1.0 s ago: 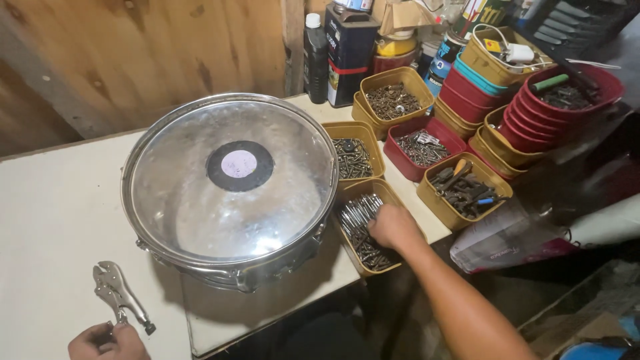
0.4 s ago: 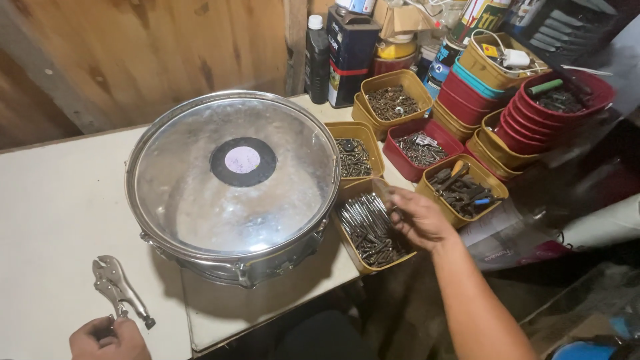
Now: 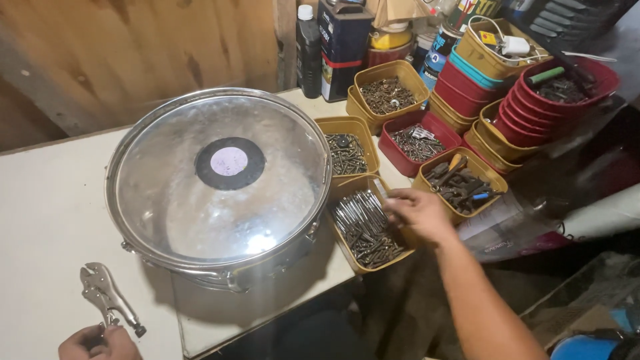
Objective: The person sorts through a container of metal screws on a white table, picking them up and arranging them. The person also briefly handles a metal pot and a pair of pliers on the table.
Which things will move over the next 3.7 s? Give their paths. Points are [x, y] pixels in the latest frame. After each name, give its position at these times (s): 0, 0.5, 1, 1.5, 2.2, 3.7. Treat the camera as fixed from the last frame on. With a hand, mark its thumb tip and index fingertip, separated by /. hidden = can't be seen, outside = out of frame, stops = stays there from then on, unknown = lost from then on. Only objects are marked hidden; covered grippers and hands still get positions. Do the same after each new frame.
right hand: [385, 204]/[385, 197] [354, 203]/[354, 190] [358, 202]/[365, 196] [367, 202]/[369, 201] [356, 204]/[360, 204] [380, 220]/[373, 205]

